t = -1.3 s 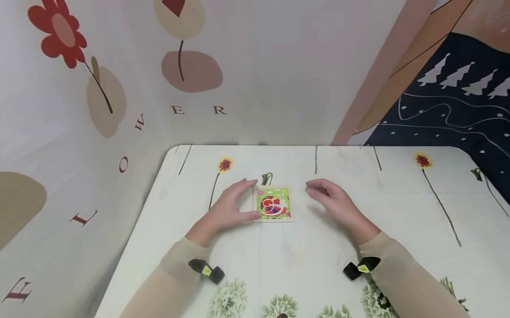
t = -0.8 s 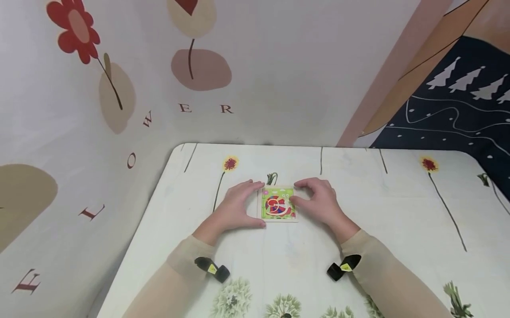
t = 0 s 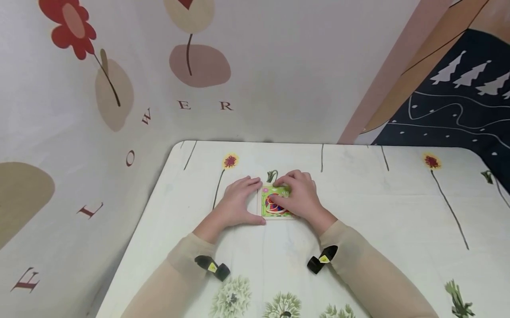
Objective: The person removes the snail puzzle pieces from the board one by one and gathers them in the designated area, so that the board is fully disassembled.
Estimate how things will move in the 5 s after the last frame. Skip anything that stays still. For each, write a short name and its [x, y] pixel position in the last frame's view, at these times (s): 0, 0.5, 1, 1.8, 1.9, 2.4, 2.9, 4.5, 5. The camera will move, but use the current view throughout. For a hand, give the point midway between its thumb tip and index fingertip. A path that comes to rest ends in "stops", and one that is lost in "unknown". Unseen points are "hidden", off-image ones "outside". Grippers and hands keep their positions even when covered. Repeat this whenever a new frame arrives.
green corner puzzle piece with pink flower: [267, 190] [267, 190] [267, 190] [267, 190] [267, 190] [267, 189] [265, 189] [309, 186] [309, 187]
right hand: [265, 192] [262, 193] [262, 192] [260, 191] [260, 191] [260, 191] [260, 191] [305, 187] [305, 187]

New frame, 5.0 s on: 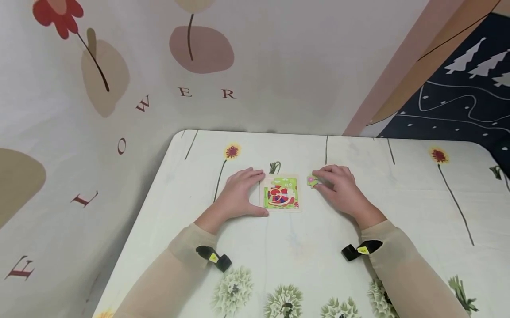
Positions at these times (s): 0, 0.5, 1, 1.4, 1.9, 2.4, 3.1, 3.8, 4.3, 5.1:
right hand: [308, 180] [308, 180] [293, 178] [279, 182] [276, 184] [275, 185] [276, 184] [274, 182] stops

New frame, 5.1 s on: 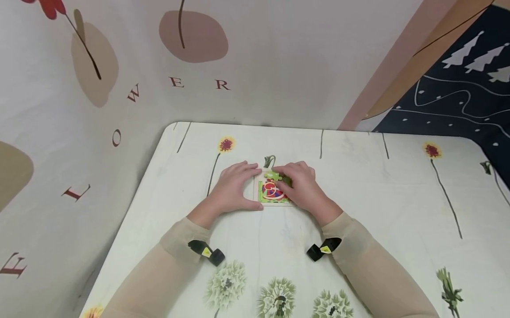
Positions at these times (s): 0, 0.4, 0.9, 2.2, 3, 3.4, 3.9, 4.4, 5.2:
green edge puzzle piece with red spot: [273, 176] [273, 175] [272, 175] [289, 170] [321, 172] [322, 173] [322, 173] [320, 174] hidden
right hand: [266, 177] [266, 177] [266, 177] [286, 169] [321, 169] [321, 170] [321, 172] [321, 170] [292, 170]

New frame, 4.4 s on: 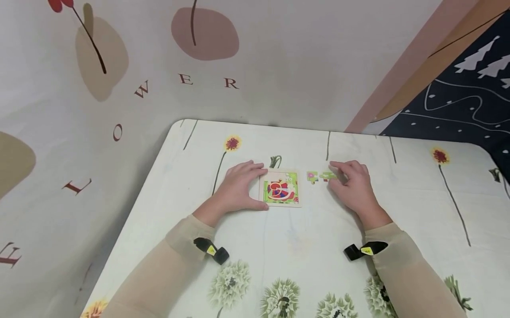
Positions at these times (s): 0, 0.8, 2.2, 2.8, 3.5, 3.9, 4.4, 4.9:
green corner puzzle piece with white spots: [292, 177] [292, 177] [293, 178] [292, 176] [290, 177] [290, 176] [294, 176] [305, 176]
right hand: [327, 171] [299, 170] [284, 179] [284, 179] [280, 178] [280, 178] [284, 177] [297, 176]

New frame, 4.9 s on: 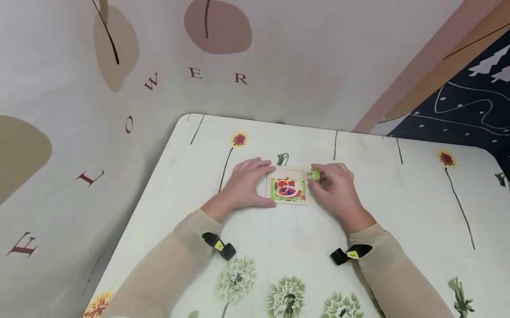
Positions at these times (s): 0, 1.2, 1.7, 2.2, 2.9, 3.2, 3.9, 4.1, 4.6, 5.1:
green corner puzzle piece with white spots: [314, 175] [355, 177] stops
right hand: [305, 175] [347, 175] [347, 176] [345, 172] [318, 173] [299, 176] [271, 183] stops

